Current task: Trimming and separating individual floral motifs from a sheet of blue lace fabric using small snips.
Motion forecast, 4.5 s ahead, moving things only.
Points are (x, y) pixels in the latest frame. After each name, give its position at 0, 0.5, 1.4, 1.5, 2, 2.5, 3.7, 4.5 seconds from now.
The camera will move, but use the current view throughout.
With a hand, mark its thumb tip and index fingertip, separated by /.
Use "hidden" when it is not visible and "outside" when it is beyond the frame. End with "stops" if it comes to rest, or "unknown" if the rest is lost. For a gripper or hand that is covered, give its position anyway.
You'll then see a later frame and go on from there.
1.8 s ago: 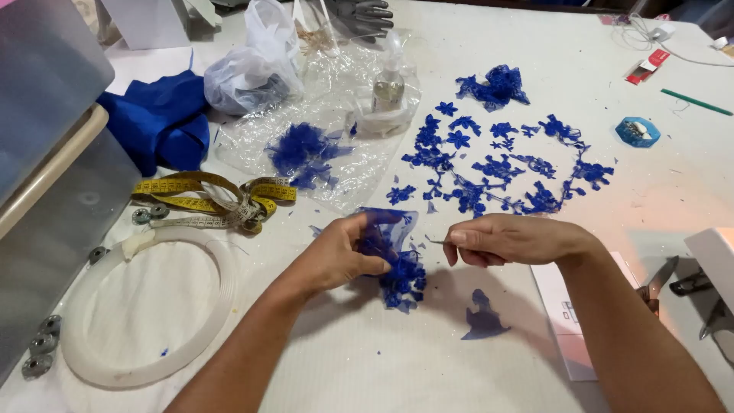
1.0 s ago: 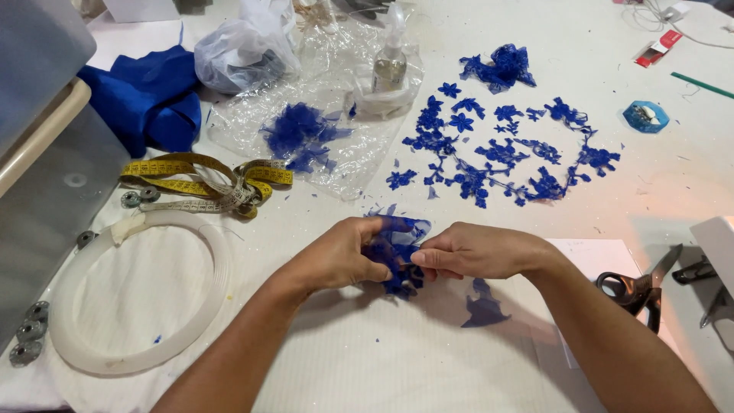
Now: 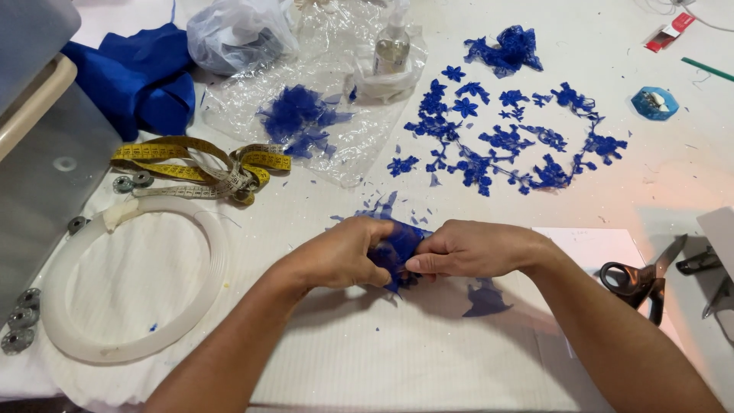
blue floral lace piece with sheer mesh: (396, 254) (395, 254) (394, 254) (394, 254) (394, 254) (394, 253) (393, 254) (393, 209)
left hand: (389, 284)/(413, 234) (386, 284)/(411, 234) (383, 285)/(409, 232) (383, 286)/(410, 232) (382, 284)/(408, 231) (381, 284)/(410, 227) (382, 286)/(411, 232) (391, 209)/(385, 165)
right hand: (405, 262)/(431, 285) (402, 261)/(428, 286) (400, 261)/(428, 285) (400, 263)/(428, 286) (401, 261)/(431, 284) (402, 262)/(431, 284) (399, 263)/(431, 286) (428, 198)/(424, 197)

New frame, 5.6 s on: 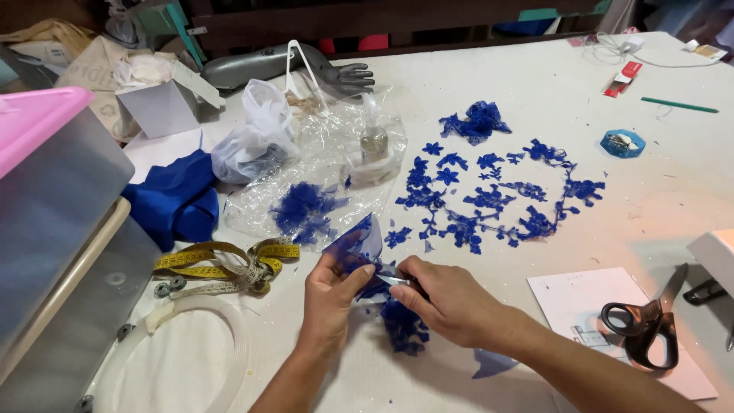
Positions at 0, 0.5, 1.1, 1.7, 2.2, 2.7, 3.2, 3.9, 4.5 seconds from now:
blue floral lace piece with sheer mesh: (378, 281) (380, 283) (382, 286) (384, 287) (385, 289) (388, 294) (381, 293) stops
left hand: (373, 267)/(360, 234) (379, 272)/(366, 238) (382, 276)/(369, 241) (382, 276)/(368, 242) (383, 275)/(369, 245) (387, 277)/(376, 250) (372, 262)/(382, 254) (380, 272)/(369, 246) (378, 270)/(367, 250)
right hand: (392, 289)/(400, 282) (394, 287)/(405, 287) (398, 282)/(405, 288) (398, 281)/(407, 287) (397, 280)/(408, 291) stops

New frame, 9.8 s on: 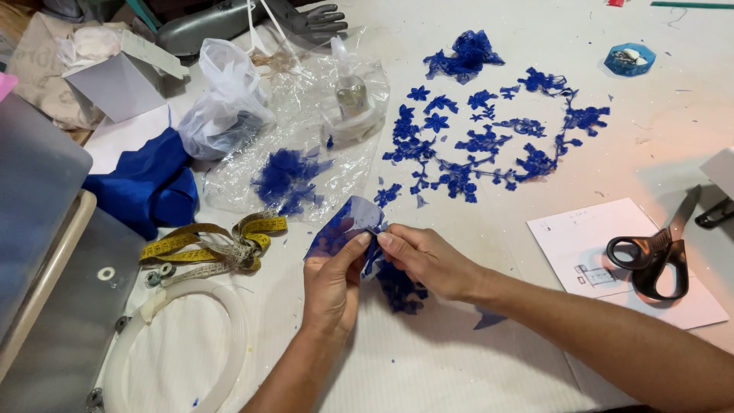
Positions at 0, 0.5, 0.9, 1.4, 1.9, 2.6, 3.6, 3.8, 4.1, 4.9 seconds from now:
small thread snips: (380, 233) (381, 233) (382, 232) (384, 232) (395, 245) (393, 253) (390, 259) (391, 260) (391, 261) (390, 255)
left hand: (372, 238)/(354, 222) (372, 236)/(353, 218) (377, 237)/(357, 217) (377, 239)/(359, 214) (387, 261)/(373, 219) (384, 270)/(381, 239) (381, 270)/(377, 233) (381, 272)/(380, 237) (380, 272)/(383, 246) (380, 272)/(372, 228)
right hand: (383, 231)/(386, 263) (385, 229)/(390, 261) (387, 226)/(393, 260) (389, 227)/(397, 257) (400, 238)/(410, 265) (397, 250)/(412, 275) stops

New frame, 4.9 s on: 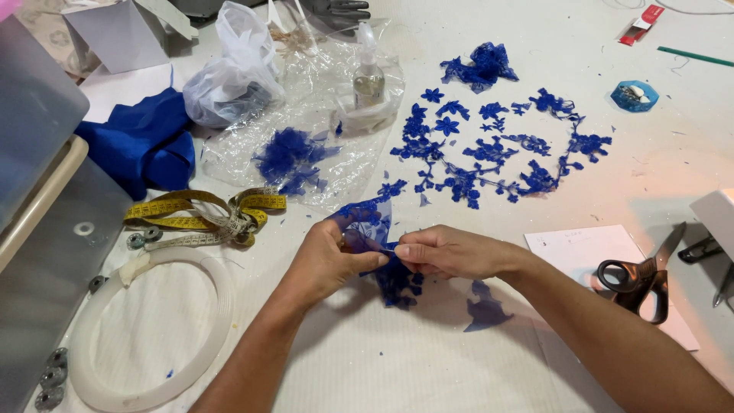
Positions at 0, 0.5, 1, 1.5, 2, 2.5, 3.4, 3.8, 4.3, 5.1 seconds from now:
left hand: (383, 263)/(378, 218) (384, 260)/(377, 215) (385, 253)/(370, 211) (385, 252)/(369, 206) (384, 252)/(370, 213) (385, 256)/(377, 209) (385, 256)/(378, 214) (384, 256)/(381, 215) (384, 256)/(379, 214) (385, 280)/(386, 241)

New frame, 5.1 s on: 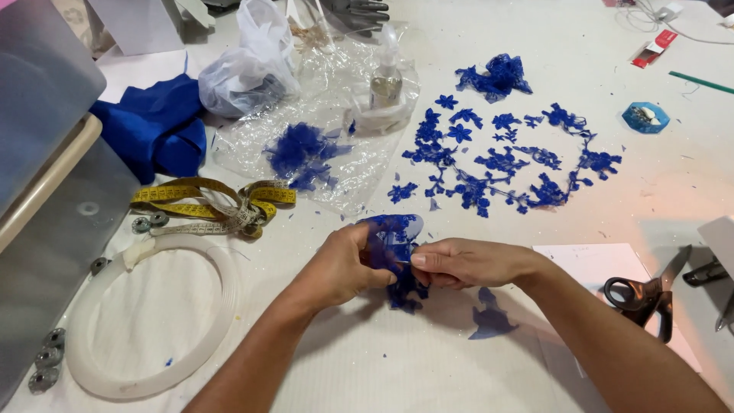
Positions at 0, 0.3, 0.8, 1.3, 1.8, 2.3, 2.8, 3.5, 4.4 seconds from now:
blue floral lace piece with sheer mesh: (397, 258) (397, 267) (399, 269) (397, 269) (396, 271) (397, 270) (396, 268) (400, 257) (391, 238)
left hand: (395, 281)/(397, 243) (393, 288)/(402, 249) (393, 296)/(403, 257) (391, 298)/(406, 259) (390, 300)/(405, 266) (390, 300)/(396, 276) (393, 304)/(399, 276) (395, 285)/(400, 246) (391, 244)/(378, 211)
right hand: (415, 256)/(425, 286) (415, 266)/(429, 295) (406, 271)/(428, 299) (405, 274)/(428, 301) (400, 276)/(426, 301) (401, 280)/(427, 304) (398, 275)/(427, 300) (410, 258)/(434, 284) (414, 250)/(419, 257)

